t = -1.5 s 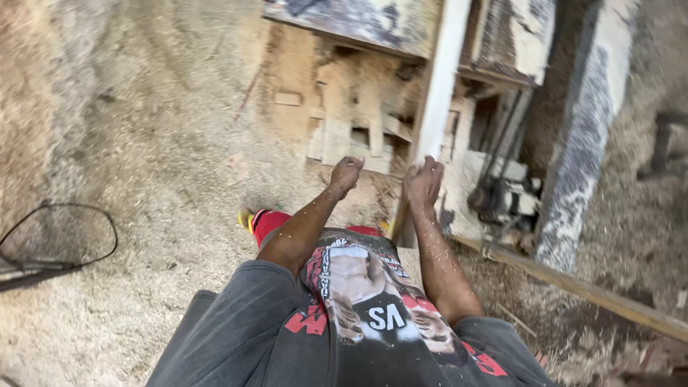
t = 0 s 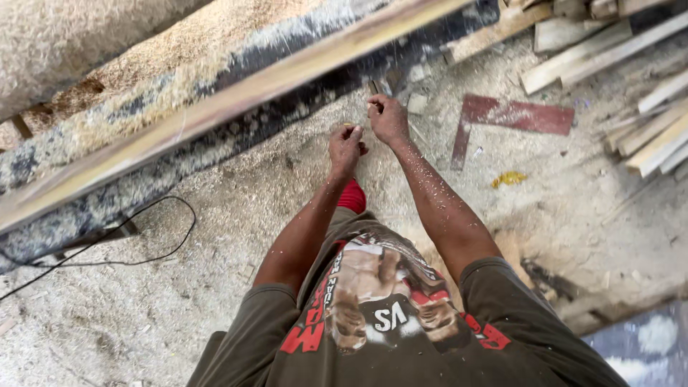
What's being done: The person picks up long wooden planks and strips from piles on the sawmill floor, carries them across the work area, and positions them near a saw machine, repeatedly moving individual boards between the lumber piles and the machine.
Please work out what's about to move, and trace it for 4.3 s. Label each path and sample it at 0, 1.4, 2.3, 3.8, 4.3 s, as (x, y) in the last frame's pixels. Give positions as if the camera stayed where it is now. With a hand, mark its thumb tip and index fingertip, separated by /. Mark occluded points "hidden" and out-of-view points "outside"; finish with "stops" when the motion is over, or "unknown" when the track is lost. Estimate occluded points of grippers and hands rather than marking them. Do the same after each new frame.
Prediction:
thin wooden strip: (375, 92) outside outside outside outside
left hand: (361, 122)/(365, 126) (635, 60)/(639, 84) outside outside outside
right hand: (367, 101)/(367, 98) (615, 89)/(614, 85) outside outside outside

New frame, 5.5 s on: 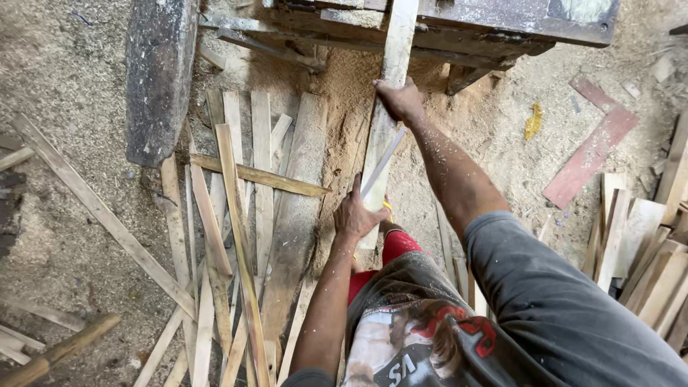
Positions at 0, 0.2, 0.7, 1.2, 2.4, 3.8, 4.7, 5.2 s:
long pale wooden plank: (386, 113) (387, 117) (387, 126) (386, 135) (379, 162) (369, 195) (363, 215) (356, 238)
thin wooden strip: (382, 163) (382, 163) (382, 166) (380, 175) (373, 201) (363, 234) (356, 259) (351, 278)
left hand: (384, 211)/(355, 174) (386, 212)/(358, 173) (386, 216)/(358, 176) (387, 220)/(357, 186) (380, 254)/(350, 211) (369, 286)/(341, 243) (361, 309)/(334, 266) (357, 324)/(329, 285)
right hand: (375, 83)/(409, 79) (379, 86)/(389, 103) (374, 87)/(392, 112) (373, 95)/(392, 118) (363, 135)/(374, 132) (353, 162)/(378, 180) (349, 188)/(367, 206) (345, 205)/(364, 222)

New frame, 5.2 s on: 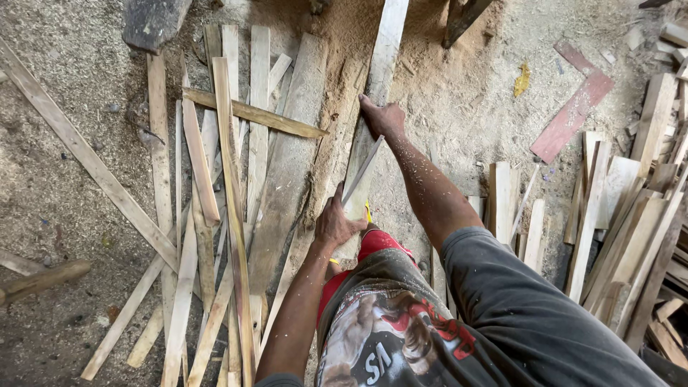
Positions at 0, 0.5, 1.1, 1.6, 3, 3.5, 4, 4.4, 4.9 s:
long pale wooden plank: (369, 129) (360, 152) (364, 140) (365, 129) (356, 174) (348, 194) (342, 214) (335, 231) (329, 243)
thin wooden strip: (362, 172) (354, 198) (363, 148) (368, 140) (361, 184) (356, 202) (350, 222) (343, 242) (334, 260)
left hand: (367, 221)/(339, 181) (358, 249)/(330, 207) (376, 196)/(339, 152) (373, 197)/(340, 148) (362, 239)/(333, 189) (355, 258)/(326, 207) (349, 277)/(320, 227) (342, 296)/(314, 246) (330, 318)/(301, 268)
right hand: (359, 96)/(377, 118) (345, 127)/(364, 138) (353, 128)/(366, 147) (362, 61)/(395, 57) (353, 106)/(384, 99) (345, 126)/(375, 118) (337, 147)/(367, 139) (331, 169)/(363, 157) (319, 189)/(351, 172)

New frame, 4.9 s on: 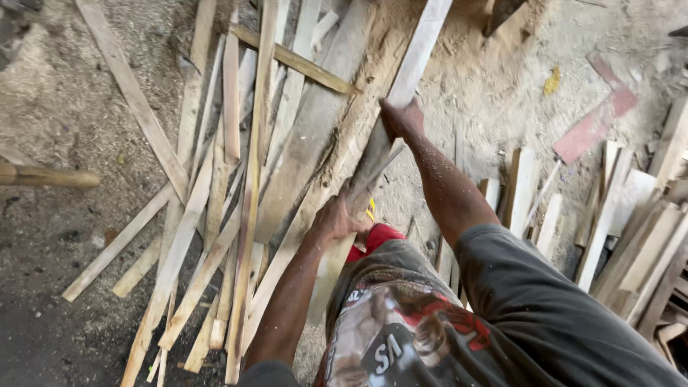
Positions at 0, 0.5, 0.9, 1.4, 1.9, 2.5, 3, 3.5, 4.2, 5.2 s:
long pale wooden plank: (376, 153) (368, 179) (359, 197) (351, 206) (373, 138) outside outside stops
thin wooden strip: (378, 170) (373, 190) (360, 215) (342, 242) (370, 156) outside outside outside outside outside
left hand: (363, 228)/(343, 174) (359, 249)/(340, 194) (348, 271)/(329, 216) (334, 296)/(315, 241) (362, 211)/(341, 162) outside outside outside outside outside
right hand: (377, 95)/(407, 90) (376, 115)/(404, 116) (364, 139)/(392, 140) (352, 165)/(381, 162) (376, 86)/(402, 83) outside outside outside outside outside

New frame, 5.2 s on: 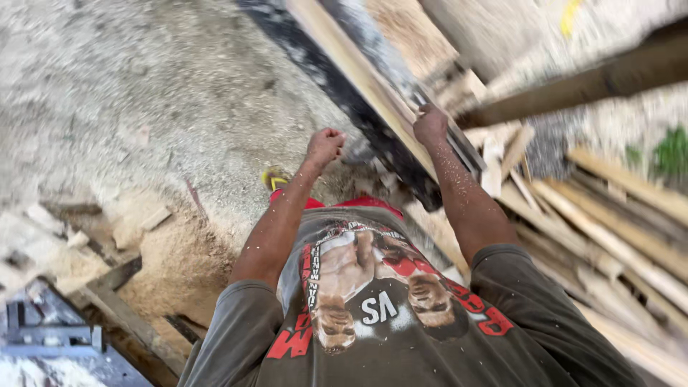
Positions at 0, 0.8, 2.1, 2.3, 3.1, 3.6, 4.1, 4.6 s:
left hand: (347, 133)/(344, 137) (5, 150)/(14, 152) outside outside outside outside outside outside
right hand: (419, 117)/(422, 105) (7, 99)/(22, 100) outside outside outside outside outside outside

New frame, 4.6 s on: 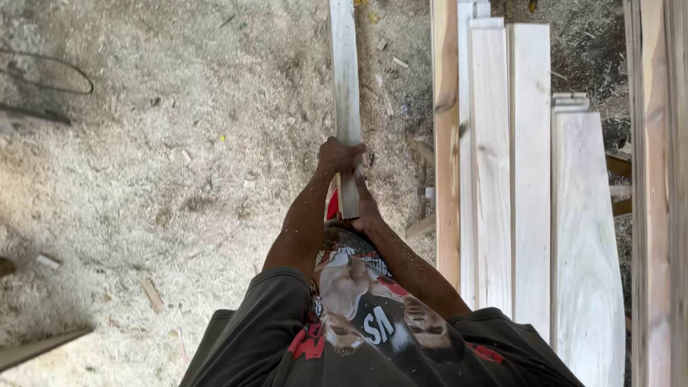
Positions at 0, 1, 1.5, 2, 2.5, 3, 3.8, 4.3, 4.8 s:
long pale wooden plank: (346, 108) (369, 135) (364, 139) (368, 117) (369, 112) (371, 111) (370, 108) (365, 100) (363, 92)
left hand: (363, 147)/(340, 149) (395, 179)/(375, 177) (383, 192)/(376, 178) (393, 163)/(370, 163) (392, 159)/(367, 161) (392, 158)/(373, 160) (389, 153)/(369, 156) (384, 148)/(359, 151) (386, 146)/(365, 155)
right hand: (361, 176)/(345, 184) (395, 203)/(370, 208) (390, 216)/(369, 220) (393, 193)/(371, 200) (392, 185)/(368, 193) (395, 184)/(367, 190) (390, 178)/(367, 187) (382, 175)/(358, 183) (390, 172)/(363, 184)

